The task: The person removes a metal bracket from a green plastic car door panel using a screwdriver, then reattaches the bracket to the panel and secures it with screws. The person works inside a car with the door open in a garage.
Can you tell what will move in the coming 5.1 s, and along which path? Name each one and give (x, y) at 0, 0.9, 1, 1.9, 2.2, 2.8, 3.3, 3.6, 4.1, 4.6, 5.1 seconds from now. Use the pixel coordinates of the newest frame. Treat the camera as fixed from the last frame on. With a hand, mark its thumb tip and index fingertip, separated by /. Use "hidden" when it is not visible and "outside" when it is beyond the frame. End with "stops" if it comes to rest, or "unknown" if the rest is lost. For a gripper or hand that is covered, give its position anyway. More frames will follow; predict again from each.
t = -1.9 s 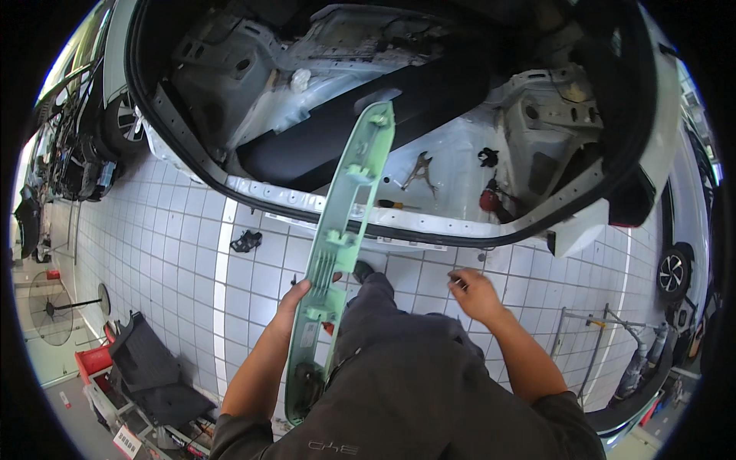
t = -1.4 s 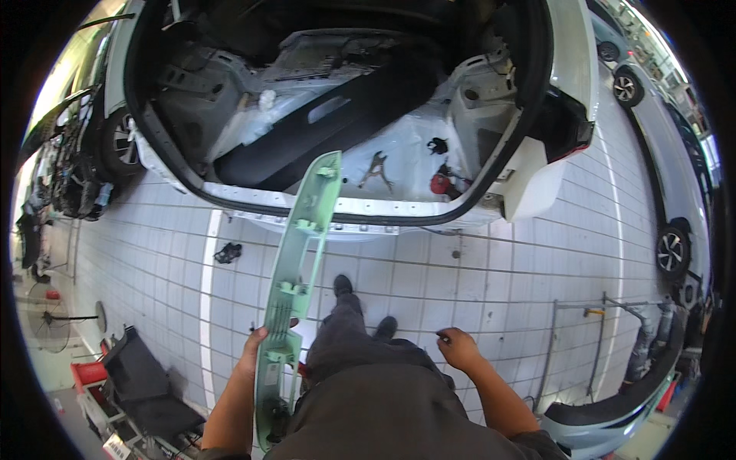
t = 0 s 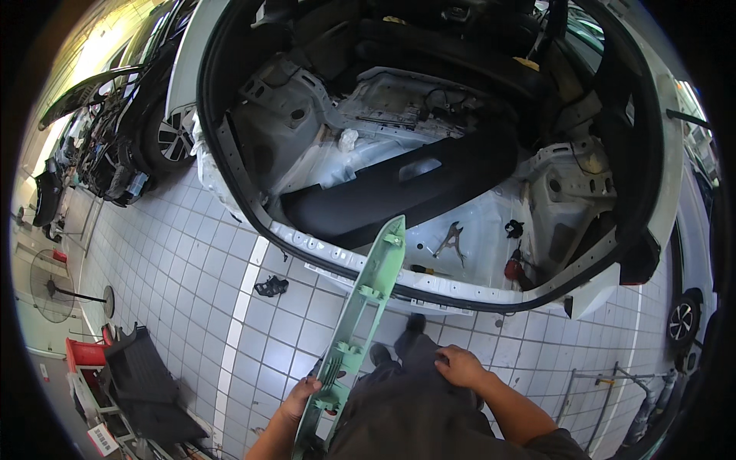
long green plastic trim panel: (337, 362) (358, 188) (357, 183) (361, 120) (347, 102) (343, 93) (341, 94) (343, 92) (346, 92) stops
red-handled screwdriver: hidden (342, 213) (341, 206) (343, 139) (339, 120) (340, 105) (338, 107) (340, 106) (339, 106) (342, 110) (341, 111)
small metal clip: (440, 358) (448, 222) (448, 220) (416, 187) hidden hidden hidden hidden (385, 87) (384, 75) (389, 83)
left hand: (319, 383)/(340, 377) (345, 185)/(357, 204) (346, 178)/(358, 198) (356, 113)/(364, 123) (344, 93)/(353, 101) (334, 84)/(345, 88) (334, 83)/(343, 87) (336, 81)/(345, 84) (341, 88)/(351, 94) stops
right hand: (437, 363)/(440, 353) (448, 224)/(447, 223) (449, 222)/(448, 221) (416, 185)/(417, 189) (409, 136)/(411, 140) (397, 103)/(401, 103) (393, 107)/(395, 105) (397, 111)/(400, 111) (383, 90)/(386, 88) (384, 71)/(386, 76) (387, 81)/(391, 85)

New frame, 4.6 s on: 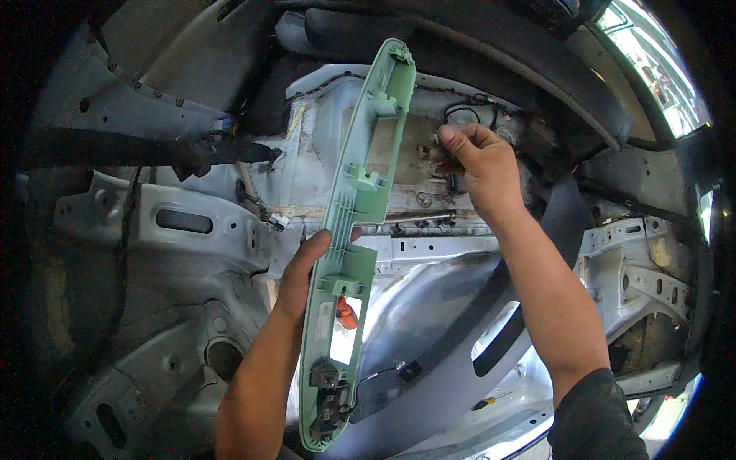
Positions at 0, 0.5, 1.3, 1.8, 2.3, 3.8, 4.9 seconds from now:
long green plastic trim panel: (342, 228) (342, 238) (341, 241) (345, 244) (346, 241) outside hidden
red-handled screwdriver: (346, 313) (344, 315) (341, 322) (340, 326) (341, 324) outside hidden
small metal clip: (438, 139) (452, 164) (428, 287) (419, 300) (411, 338) hidden hidden
left hand: (324, 228)/(356, 228) (323, 228)/(355, 224) (328, 218)/(356, 216) (336, 217)/(360, 220) (332, 221)/(359, 219) outside unknown
right hand: (445, 128)/(441, 139) (453, 162)/(452, 165) (434, 284)/(432, 284) (426, 303)/(423, 303) (416, 337)/(419, 342) outside outside

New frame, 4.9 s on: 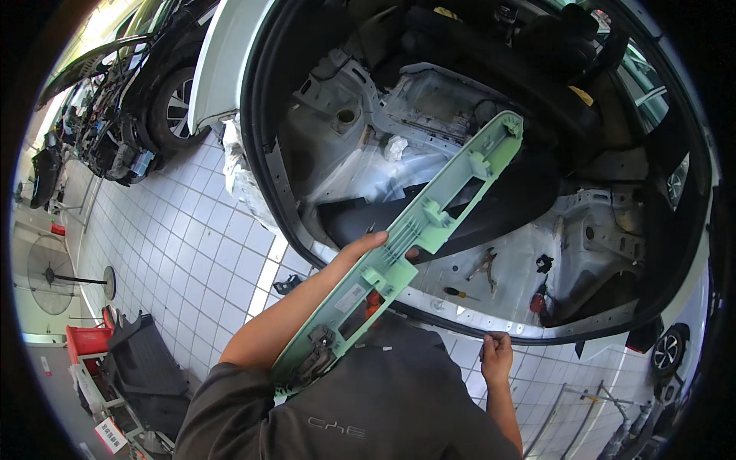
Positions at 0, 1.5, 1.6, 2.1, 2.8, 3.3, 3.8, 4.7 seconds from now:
long green plastic trim panel: (399, 242) (391, 204) (390, 209) (400, 249) (396, 257) (399, 258) (411, 261) (440, 280)
red-handled screwdriver: (374, 302) (375, 273) (373, 277) (364, 303) (357, 310) (357, 310) (361, 312) hidden
small metal clip: hidden (498, 349) (500, 350) (533, 200) (502, 183) (502, 186) (512, 195) (526, 215)
left hand: (382, 233)/(411, 236) (372, 187)/(405, 203) (372, 192)/(403, 206) (382, 239)/(408, 254) (374, 251)/(405, 266) (380, 252)/(406, 269) (395, 256)/(415, 273) (431, 280)/(439, 290)
right hand: (485, 338)/(487, 338) (496, 350)/(501, 350) (502, 347)/(505, 346) (539, 209)/(542, 203) (510, 188)/(514, 183) (508, 194)/(510, 190) (514, 206)/(521, 198) (525, 223)/(536, 217)

